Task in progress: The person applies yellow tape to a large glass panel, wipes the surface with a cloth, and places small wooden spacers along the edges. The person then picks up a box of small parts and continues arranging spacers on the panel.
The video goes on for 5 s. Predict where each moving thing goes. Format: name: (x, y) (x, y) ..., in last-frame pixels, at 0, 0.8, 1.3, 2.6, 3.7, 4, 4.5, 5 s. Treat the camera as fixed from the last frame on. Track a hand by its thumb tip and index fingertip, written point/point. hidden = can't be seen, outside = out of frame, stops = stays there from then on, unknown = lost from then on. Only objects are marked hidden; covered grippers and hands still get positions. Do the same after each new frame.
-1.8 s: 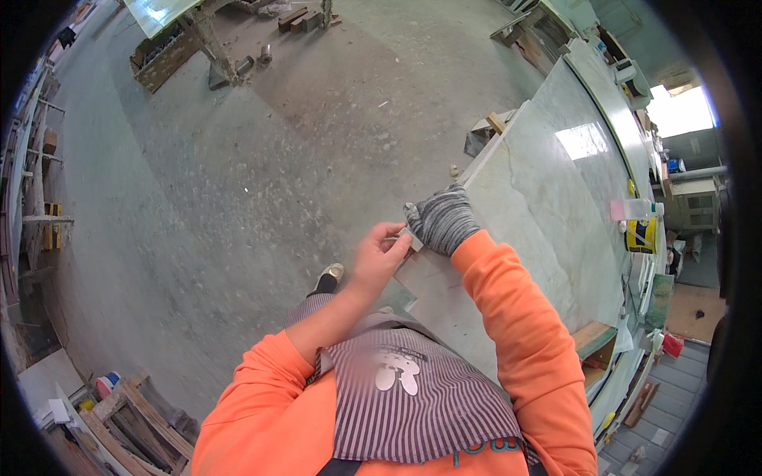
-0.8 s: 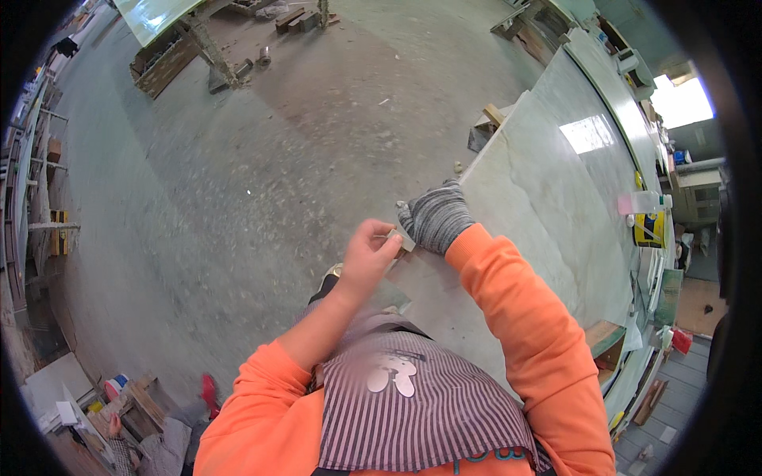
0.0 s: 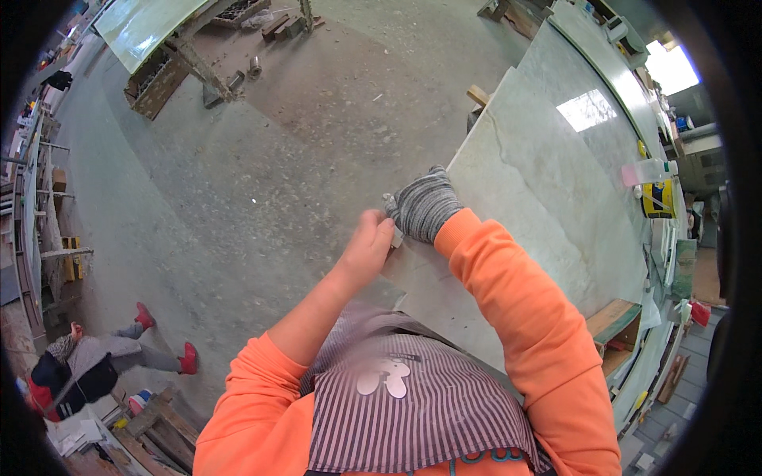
small white notched spacer block: hidden hidden hidden hidden hidden hidden (619, 358) (235, 193)
left hand: (387, 221)/(385, 219) (392, 223)/(386, 218) (385, 223)/(384, 221) (326, 186)/(331, 178) (357, 150)/(360, 139) (381, 174)/(382, 163) (352, 189)/(356, 177) (270, 219)/(293, 196)
right hand: (400, 211)/(409, 212) (402, 215)/(407, 215) (399, 214)/(403, 213) (501, 233)/(499, 222) (581, 333)/(581, 328) (575, 329)/(574, 327) (607, 370)/(614, 359) (308, 204)/(308, 183)

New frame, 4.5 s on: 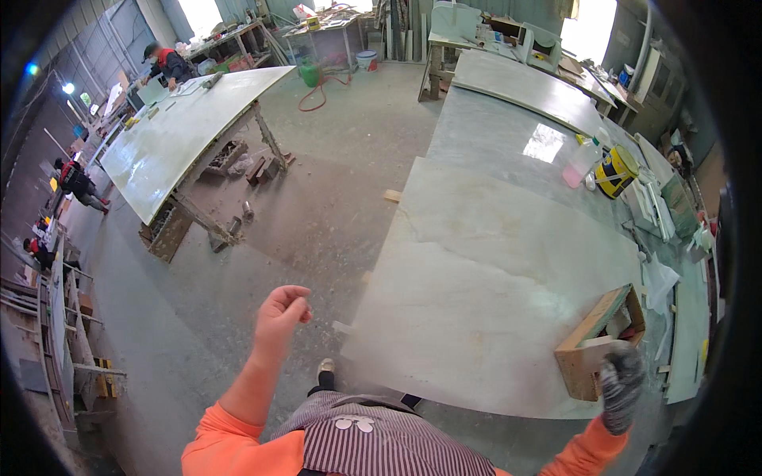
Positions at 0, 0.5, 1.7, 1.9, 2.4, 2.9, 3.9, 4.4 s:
small white notched spacer block: (599, 350) (240, 312) (287, 166) (322, 157) (404, 168) (414, 178) (415, 172) (416, 172)
left hand: (303, 301)/(305, 293) (253, 329)/(267, 313) (292, 184)/(302, 194) (325, 172)/(330, 182) (403, 188)/(405, 191) (419, 204)/(419, 207) (426, 200)/(415, 213) (377, 169)/(372, 176)
right hand: (607, 365)/(610, 352) (270, 314)/(270, 302) (300, 190)/(306, 185) (332, 177)/(342, 176) (448, 178)/(454, 174) (437, 186)/(444, 197) (433, 183)/(442, 195) (423, 156)/(426, 160)

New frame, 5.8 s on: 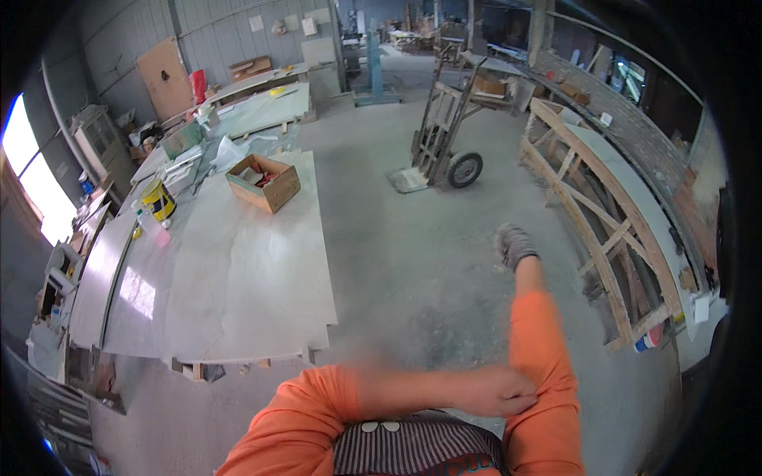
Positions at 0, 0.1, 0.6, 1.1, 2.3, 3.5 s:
left hand: (532, 402)/(512, 401) (529, 377)/(510, 388) (526, 267)/(527, 276) (495, 219)/(490, 229) (312, 278)/(312, 284) (315, 253)/(298, 244)
right hand: (499, 234)/(496, 237) (528, 226)/(529, 225) (514, 198)/(513, 198) (442, 247)/(443, 247) (318, 228)/(322, 238) (310, 256)/(305, 256)

